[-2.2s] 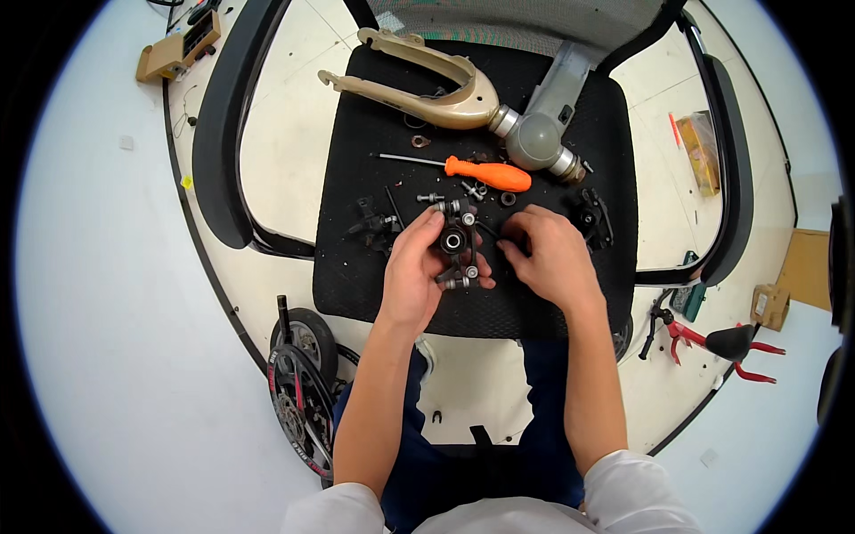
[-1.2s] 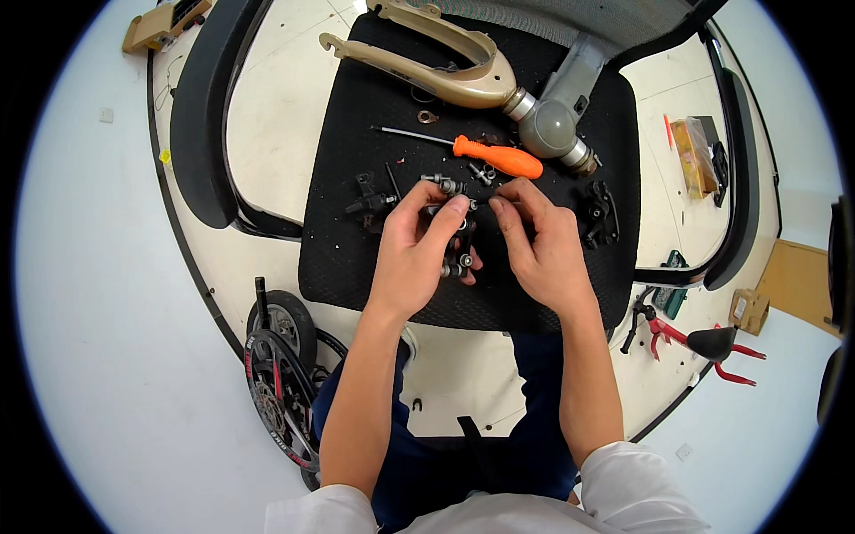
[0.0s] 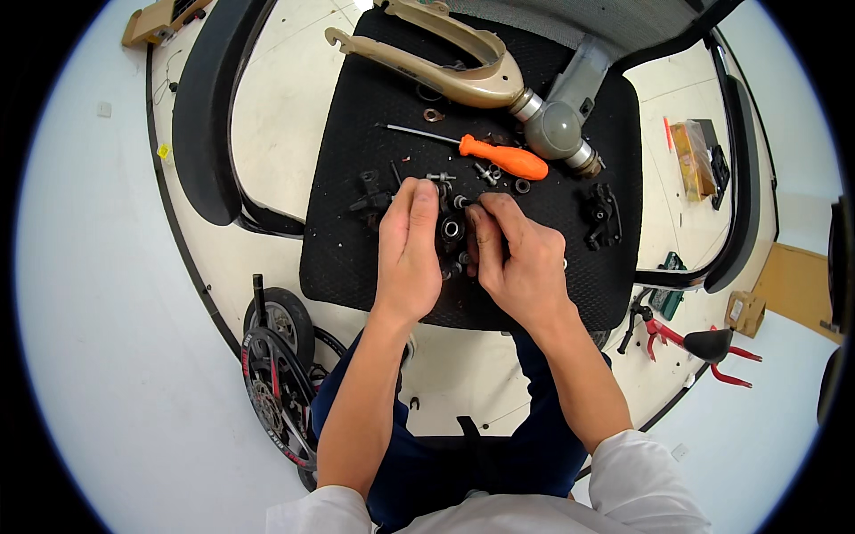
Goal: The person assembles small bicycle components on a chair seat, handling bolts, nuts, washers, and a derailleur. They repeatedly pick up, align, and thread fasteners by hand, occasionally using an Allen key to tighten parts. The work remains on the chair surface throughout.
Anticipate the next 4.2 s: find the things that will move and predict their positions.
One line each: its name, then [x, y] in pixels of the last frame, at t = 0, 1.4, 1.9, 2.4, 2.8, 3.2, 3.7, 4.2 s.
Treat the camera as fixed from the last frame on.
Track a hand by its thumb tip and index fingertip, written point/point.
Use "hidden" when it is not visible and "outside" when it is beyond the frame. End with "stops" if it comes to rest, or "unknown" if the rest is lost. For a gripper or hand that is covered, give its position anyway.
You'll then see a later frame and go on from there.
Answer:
black brake caliper with silver bolts: [452, 231] [487, 256] [446, 221] [460, 219] [481, 241] [474, 229] [471, 227] [462, 208]
large black Allen key: [473, 204] [539, 210] [512, 204] [514, 207] [530, 172] [491, 185] [504, 177] [492, 152]
left hand: [426, 182]/[449, 210] [494, 207]/[493, 241] [428, 166]/[466, 201] [440, 168]/[475, 194] [469, 183]/[500, 206] [466, 179]/[490, 206] [451, 169]/[489, 210] [448, 173]/[470, 184]
right hand: [470, 220]/[476, 208] [550, 159]/[543, 141] [528, 237]/[524, 205] [538, 230]/[513, 215] [539, 233]/[502, 189] [508, 220]/[486, 187] [549, 224]/[522, 168] [507, 172]/[500, 146]

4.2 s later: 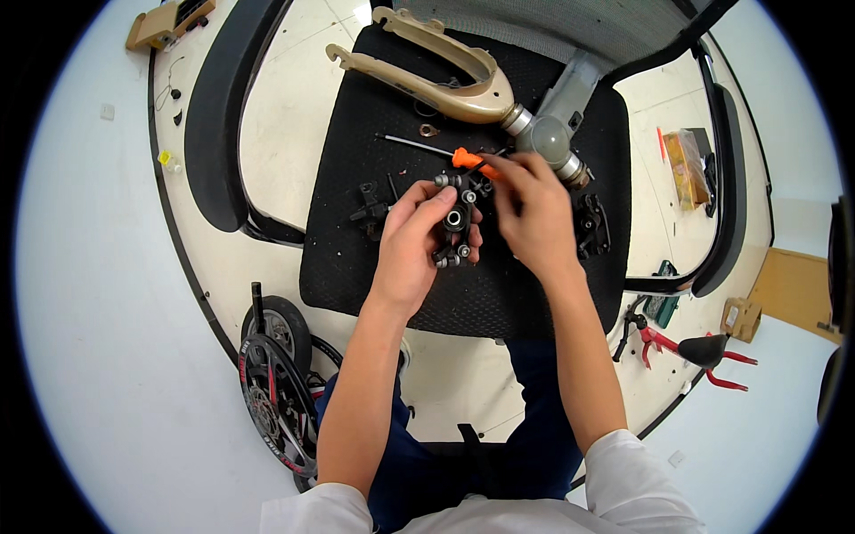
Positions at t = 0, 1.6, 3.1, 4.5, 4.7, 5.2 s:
black brake caliper with silver bolts: [456, 219] [403, 203] [414, 207] [394, 213] [404, 226] [416, 236]
large black Allen key: [485, 166] [467, 219] [445, 225] [439, 222] [439, 229] [449, 250]
left hand: [442, 185]/[463, 196] [396, 175]/[406, 157] [441, 187]/[423, 168] [418, 174]/[425, 197] [407, 169]/[418, 197] [443, 185]/[439, 214]
right hand: [499, 185]/[493, 159] [481, 222]/[489, 222] [456, 209]/[461, 219] [447, 230]/[458, 234] [441, 234]/[457, 242] [454, 261]/[471, 264]

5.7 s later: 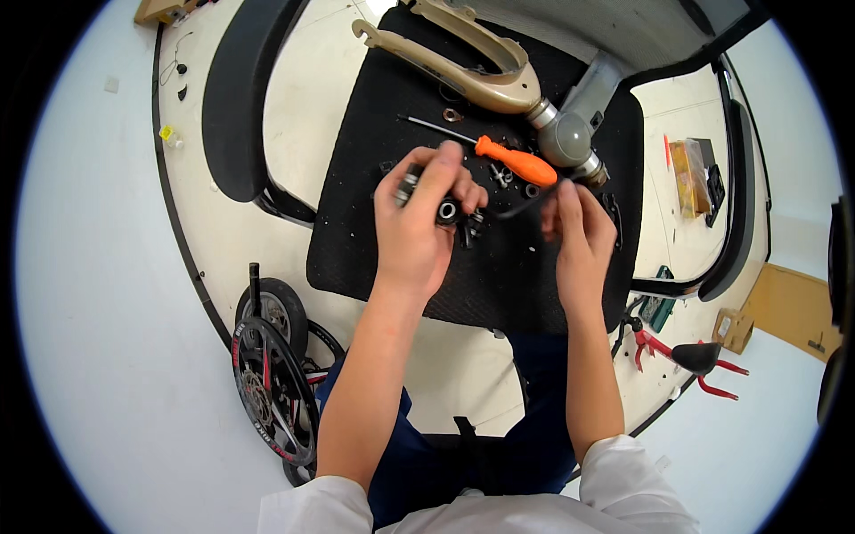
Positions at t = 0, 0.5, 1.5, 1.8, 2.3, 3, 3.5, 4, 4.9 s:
black brake caliper with silver bolts: [445, 208] [441, 196] [468, 199] [473, 198] [471, 187] [476, 183] [478, 188] [476, 186] [488, 190]
large black Allen key: [526, 204] [493, 269] [537, 219] [537, 219] [537, 219] [537, 219] [537, 219] hidden hidden
small metal bolt: hidden hidden [486, 199] [490, 189] [511, 175] [508, 172] [510, 172] [508, 171] [517, 178]
left hand: [451, 153]/[458, 169] [413, 129]/[433, 161] [410, 143]/[477, 167] [451, 160]/[478, 152] [491, 202]/[459, 174] [488, 205]/[457, 195] [492, 205]/[468, 201] [491, 205]/[468, 204] [500, 210]/[482, 205]
right hand: [559, 186]/[549, 191] [496, 293]/[486, 276] [497, 209]/[501, 191] [496, 202]/[503, 189] [514, 188]/[521, 174] [515, 181]/[524, 170] [515, 180]/[527, 173] [514, 179]/[522, 174] [522, 187]/[531, 174]

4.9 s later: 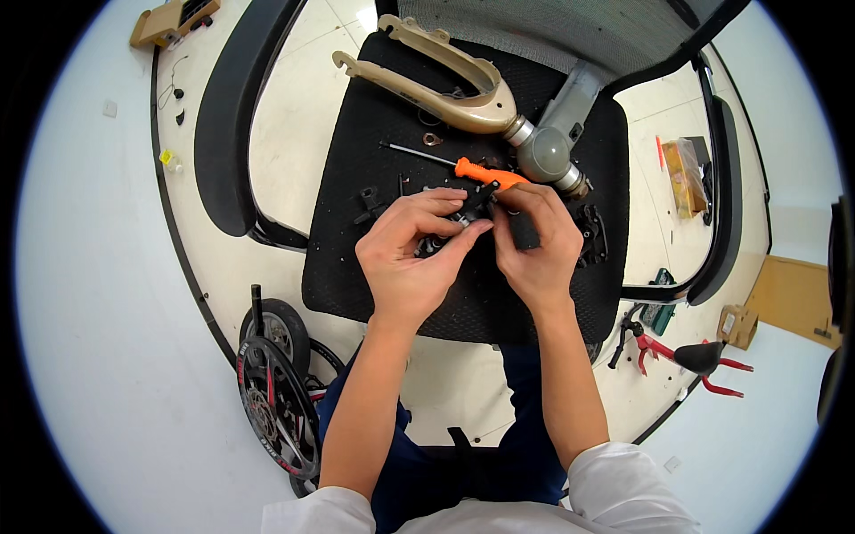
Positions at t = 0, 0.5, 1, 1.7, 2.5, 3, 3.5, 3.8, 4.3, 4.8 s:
black brake caliper with silver bolts: [465, 212] [472, 211] [466, 209] [468, 210] [465, 209] [464, 211] [456, 214] [453, 215] stops
left hand: [478, 230]/[459, 227] [478, 231]/[458, 235] [475, 227]/[454, 230] [477, 228]/[457, 229] [475, 227]/[454, 230] [474, 226]/[456, 230] [479, 225]/[446, 206] [475, 224]/[442, 210] [472, 223]/[439, 214] [470, 220]/[436, 214]

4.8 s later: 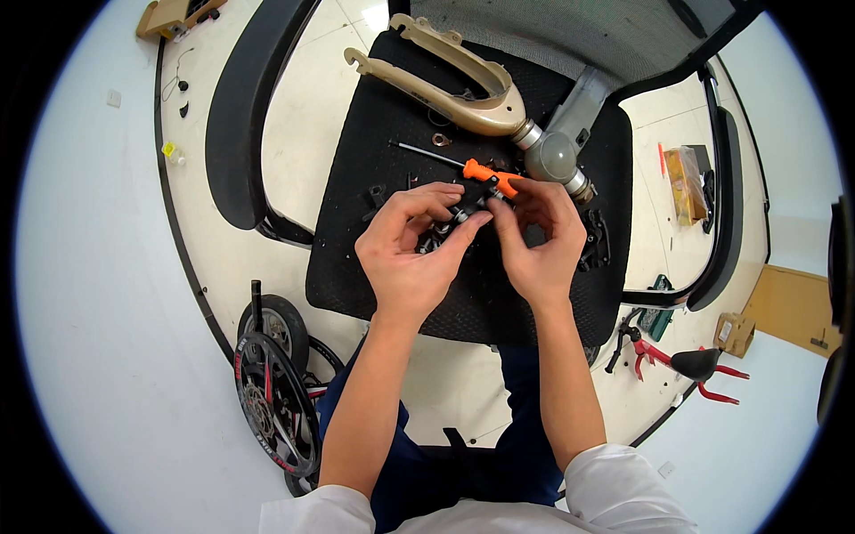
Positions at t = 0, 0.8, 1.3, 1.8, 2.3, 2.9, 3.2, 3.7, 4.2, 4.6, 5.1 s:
black brake caliper with silver bolts: [457, 211] [454, 212] [453, 212] [457, 213] [456, 212] [455, 213] [452, 211] [453, 210] [452, 209] [435, 203] [460, 204]
small metal bolt: [496, 194] [493, 192] [494, 192] [496, 190] [496, 192] [494, 198] [492, 200] [492, 194] [488, 197] [494, 198] [482, 210]
left hand: [478, 221]/[445, 214] [475, 221]/[442, 216] [471, 220]/[439, 216] [476, 221]/[446, 219] [475, 221]/[444, 220] [474, 219]/[444, 218] [471, 217]/[437, 215] [470, 218]/[438, 214] [467, 216]/[436, 215] [447, 203]/[413, 190] [473, 212]/[460, 176]
right hand: [498, 204]/[509, 190] [493, 205]/[507, 193] [494, 202]/[501, 198] [497, 205]/[509, 192] [496, 205]/[509, 193] [494, 209]/[504, 198] [494, 208]/[504, 195] [493, 203]/[504, 197] [490, 202]/[498, 193] [483, 219]/[495, 193] [477, 216]/[488, 193]

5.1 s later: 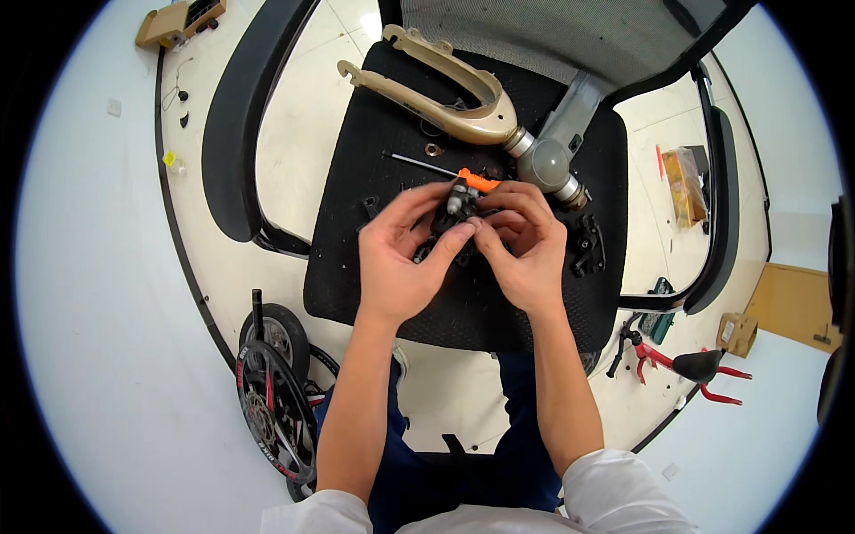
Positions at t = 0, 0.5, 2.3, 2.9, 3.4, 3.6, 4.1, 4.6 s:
small metal bolt: [474, 219] [479, 205] stops
right hand: [469, 225]/[480, 202] [480, 214]/[480, 204] [479, 217]/[486, 209] [488, 208]/[490, 207] [489, 210]/[494, 207] [479, 221]/[490, 210] [487, 210]/[495, 206] [485, 214]/[489, 212]

